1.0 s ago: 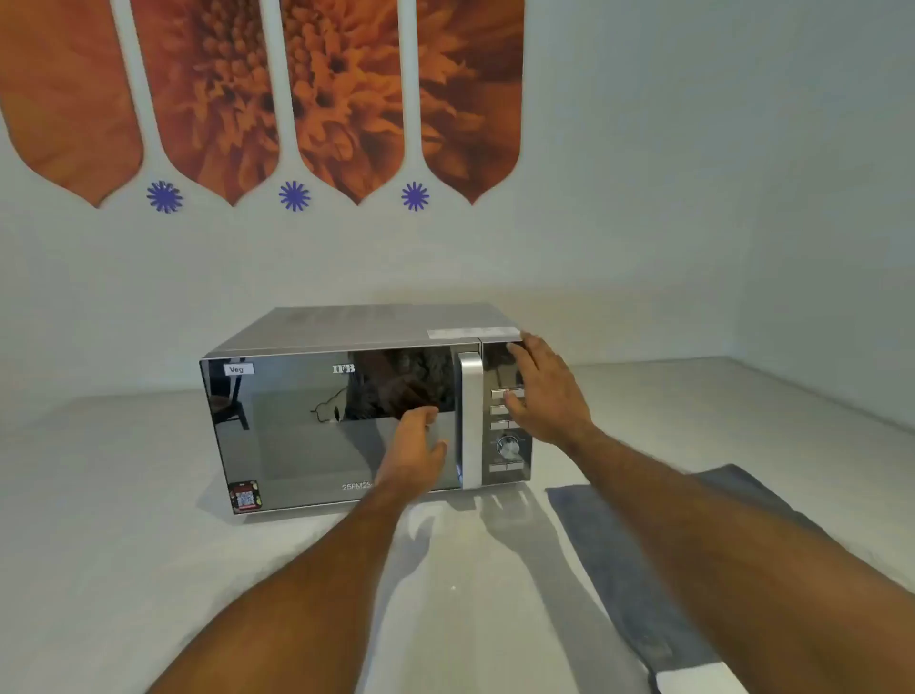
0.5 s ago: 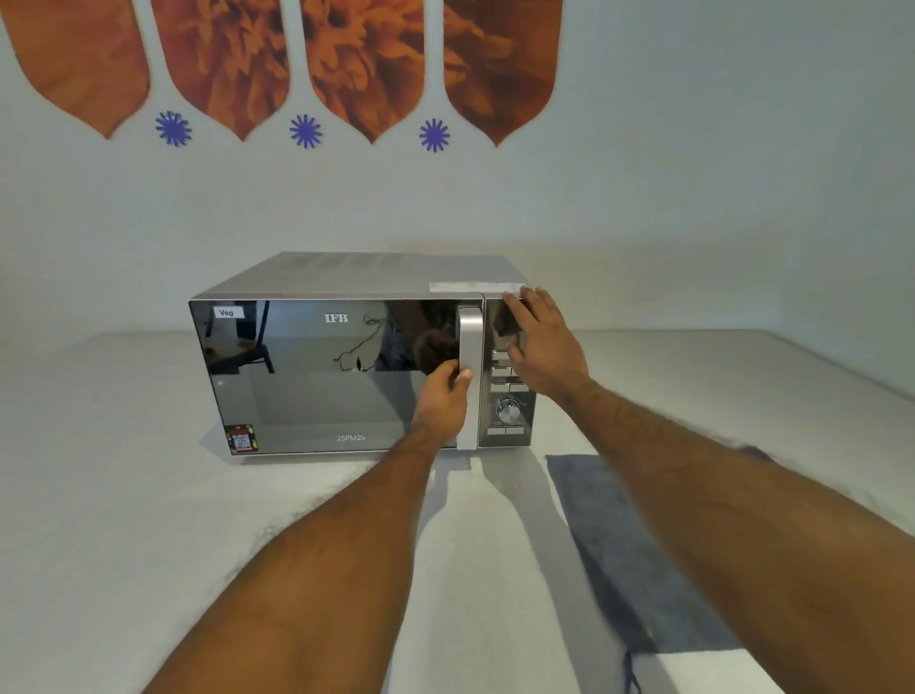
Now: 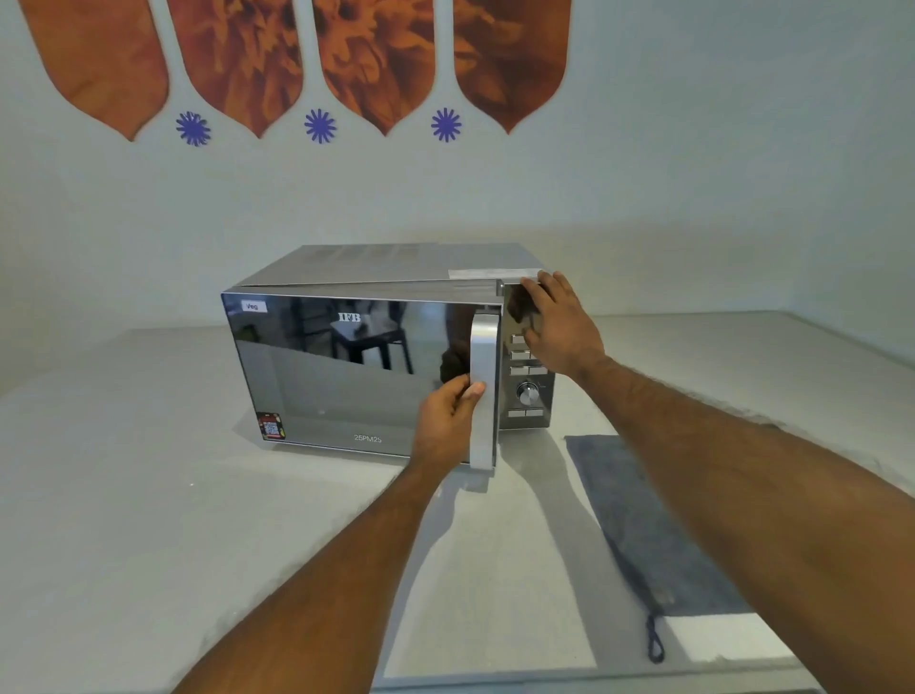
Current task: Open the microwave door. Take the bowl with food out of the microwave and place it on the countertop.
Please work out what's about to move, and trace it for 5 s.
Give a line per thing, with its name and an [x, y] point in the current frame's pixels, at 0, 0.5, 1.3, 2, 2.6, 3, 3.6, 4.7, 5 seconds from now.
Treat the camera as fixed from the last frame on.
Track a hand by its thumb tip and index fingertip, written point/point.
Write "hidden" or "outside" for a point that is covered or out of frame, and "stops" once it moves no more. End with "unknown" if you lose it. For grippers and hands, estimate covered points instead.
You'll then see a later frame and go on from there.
microwave door with silver handle: [363, 378] [345, 391] [285, 429] [257, 441] stops
glass bowl of orange food: hidden hidden [389, 353] [389, 353] [389, 353] [389, 353] [387, 348] [420, 397] [466, 443]
left hand: [480, 384]/[492, 387] [460, 427]/[469, 419] [301, 610]/[284, 561] [408, 629]/[402, 615] [416, 407]/[395, 399] [400, 362]/[370, 365] [389, 357]/[393, 353] [404, 416]/[384, 399] [446, 460]/[432, 439]
right hand: [525, 327]/[528, 276] [472, 430]/[475, 407] [324, 610]/[318, 561] [416, 527]/[409, 518] [441, 402]/[443, 392] [423, 366]/[426, 356] [402, 337]/[399, 346] [445, 404]/[436, 374] [494, 441]/[483, 418]

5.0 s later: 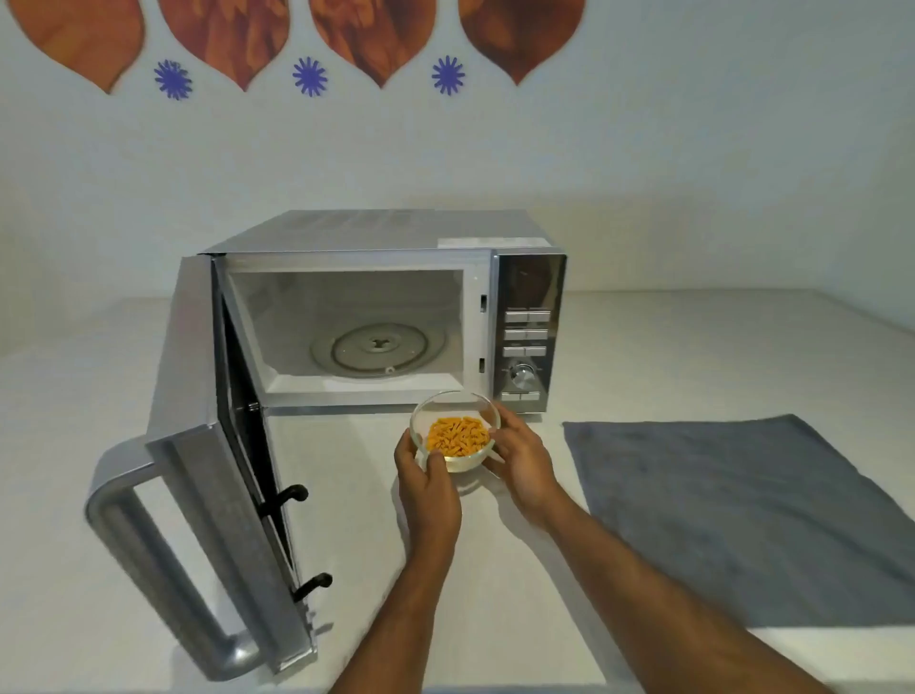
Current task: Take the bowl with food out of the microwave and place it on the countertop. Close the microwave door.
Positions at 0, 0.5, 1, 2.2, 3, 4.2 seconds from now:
microwave door with silver handle: [214, 429] [214, 429] [214, 429] [214, 429] [221, 416] [342, 350]
glass bowl of orange food: [456, 431] [608, 468] [707, 475] [696, 480] stops
left hand: [433, 449]/[419, 425] [580, 471]/[568, 443] [679, 467]/[679, 450] [321, 651]/[342, 572] [169, 562]/[155, 469] [472, 361]/[449, 302]
right hand: [487, 430]/[475, 405] [649, 472]/[625, 455] [753, 491]/[727, 462] [360, 566]/[381, 511] [183, 595]/[206, 515] [454, 385]/[470, 361]

